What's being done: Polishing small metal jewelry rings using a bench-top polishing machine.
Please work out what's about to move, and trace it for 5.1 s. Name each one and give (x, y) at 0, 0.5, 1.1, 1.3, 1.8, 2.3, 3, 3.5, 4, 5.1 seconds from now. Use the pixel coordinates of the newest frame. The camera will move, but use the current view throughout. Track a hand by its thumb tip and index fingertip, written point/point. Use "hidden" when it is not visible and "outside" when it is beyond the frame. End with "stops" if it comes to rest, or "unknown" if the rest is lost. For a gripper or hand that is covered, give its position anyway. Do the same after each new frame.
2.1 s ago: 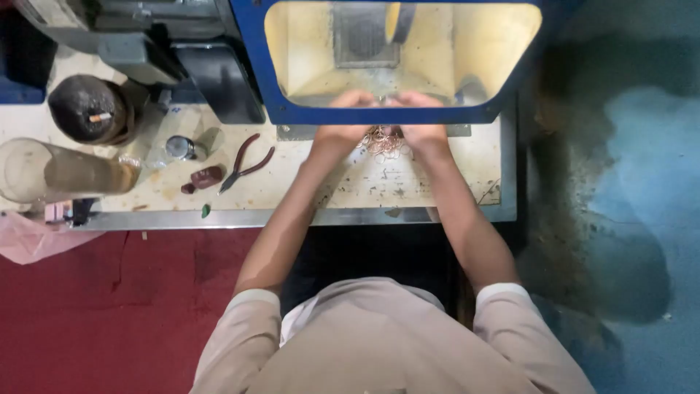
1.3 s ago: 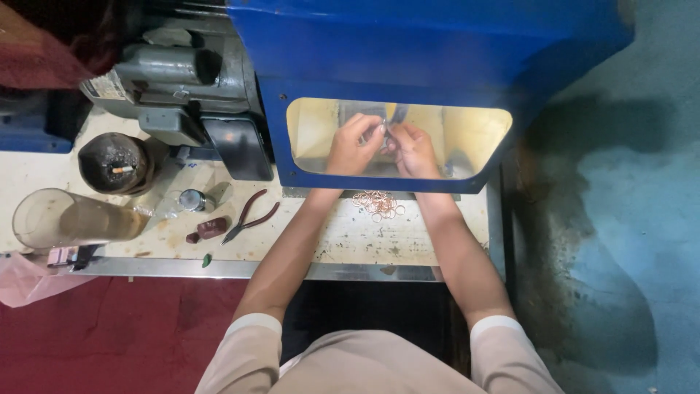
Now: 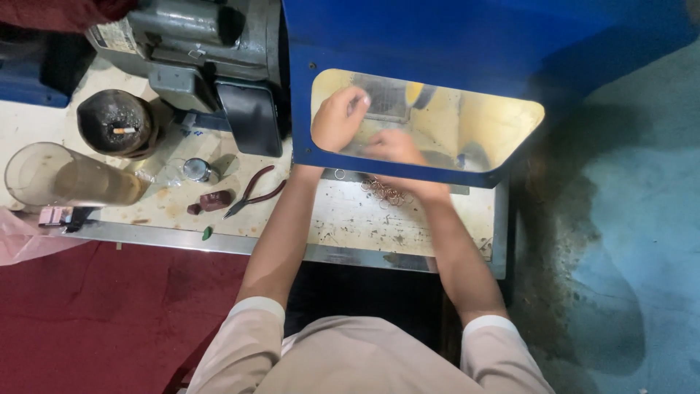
small metal ring: (364, 102) (377, 125) (393, 154) (389, 131) (399, 115) (403, 107) (403, 106) hidden hidden hidden
small metal ring: hidden hidden hidden hidden hidden hidden hidden hidden (407, 184) (398, 122)
gray-green polishing compound piece: hidden (408, 117) (409, 153) hidden hidden hidden hidden (415, 156) (402, 115) hidden
left hand: (367, 99)/(367, 99) (384, 166)/(391, 159) (394, 163)/(397, 158) (388, 131)/(393, 123) (397, 118)/(399, 114) (402, 111)/(403, 109) (403, 108)/(404, 106) (402, 183)/(405, 181) (407, 190)/(391, 185) (395, 124)/(397, 121)
right hand: (364, 167)/(362, 160) (402, 126)/(415, 114) (400, 167)/(398, 156) (394, 158)/(395, 149) (402, 121)/(406, 114) (404, 109)/(404, 113) (403, 108)/(403, 111) (404, 173)/(403, 157) (399, 119)/(415, 99) (399, 122)/(403, 127)

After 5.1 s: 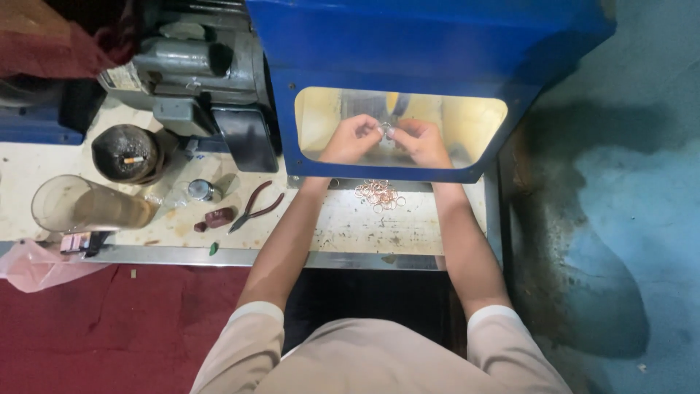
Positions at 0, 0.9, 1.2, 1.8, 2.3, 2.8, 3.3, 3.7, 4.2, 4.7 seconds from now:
small metal ring: (385, 129) (388, 118) (388, 118) (391, 116) (389, 114) (387, 120) (389, 114) (388, 114) (390, 116) (392, 122)
left hand: (382, 131)/(384, 128) (384, 115)/(388, 115) (386, 113)/(390, 115) (387, 111)/(392, 112) (388, 111)/(390, 109) (388, 120)/(391, 114) (391, 115)/(390, 110) (387, 114)/(387, 113) (389, 114)/(393, 114) (391, 121)/(390, 119)
right hand: (386, 129)/(391, 133) (391, 118)/(392, 120) (389, 118)/(391, 119) (389, 121)/(395, 121) (391, 115)/(394, 120) (386, 124)/(391, 126) (391, 120)/(396, 118) (389, 117)/(392, 119) (397, 119)/(398, 120) (397, 123)/(396, 126)

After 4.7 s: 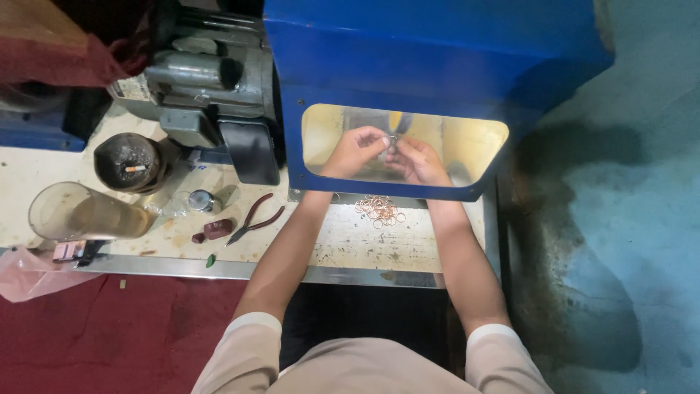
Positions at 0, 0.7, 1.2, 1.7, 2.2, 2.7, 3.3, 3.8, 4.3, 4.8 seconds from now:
small metal ring: (392, 140) (393, 136) (391, 137) (389, 138) (388, 135) (387, 137) (392, 139) (387, 134) (391, 134) (379, 127)
left hand: (391, 139)/(390, 137) (394, 136)/(391, 133) (393, 134)/(392, 135) (390, 135)/(392, 135) (389, 135)/(389, 133) (388, 132)/(388, 131) (392, 140)/(392, 140) (388, 132)/(390, 133) (392, 132)/(393, 133) (379, 131)/(376, 133)

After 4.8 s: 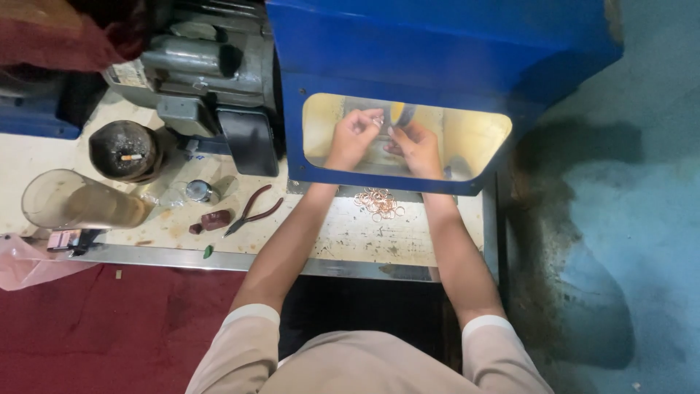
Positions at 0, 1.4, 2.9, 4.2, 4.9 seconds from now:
small metal ring: (378, 119) (368, 121) (391, 129) (388, 126) (390, 134)
left hand: (379, 124)/(375, 126) (374, 119)/(366, 114) (393, 125)/(395, 121) (392, 125)/(390, 120) (388, 127)/(390, 126)
right hand: (388, 128)/(391, 128) (391, 131)/(415, 120) (392, 128)/(394, 136) stops

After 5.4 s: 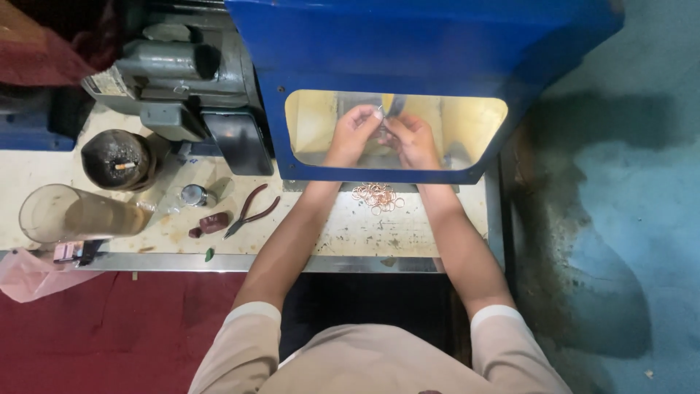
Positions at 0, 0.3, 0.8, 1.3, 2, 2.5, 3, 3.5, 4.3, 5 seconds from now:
left hand: (380, 111)/(379, 109) (382, 120)/(379, 116) (389, 117)/(387, 114) (385, 117)/(383, 116) (384, 114)/(383, 110) (391, 127)/(389, 127) (383, 115)/(386, 117) stops

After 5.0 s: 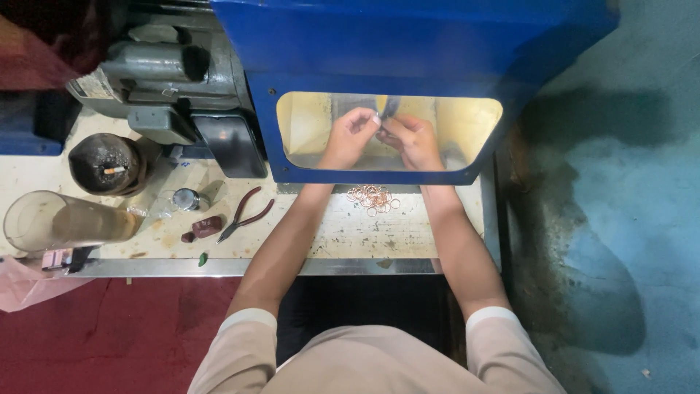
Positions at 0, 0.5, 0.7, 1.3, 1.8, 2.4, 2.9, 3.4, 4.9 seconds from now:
small metal ring: (378, 118) (380, 123) (378, 116) (377, 115) (384, 122) (381, 119) (373, 114) (348, 102) (379, 120)
left hand: (382, 116)/(383, 115) (380, 121)/(381, 123) (382, 115)/(382, 115) (379, 117)/(380, 116) (380, 124)/(379, 118) (380, 115)/(381, 112) (370, 112)/(370, 109) (348, 103)/(348, 105) (379, 118)/(379, 114)
right hand: (380, 120)/(383, 122) (381, 128)/(383, 129) (379, 119)/(382, 120) (379, 116)/(381, 120) (385, 127)/(390, 124) (386, 119)/(391, 122) (375, 121)/(380, 125) (377, 125)/(394, 104) (382, 120)/(385, 120)

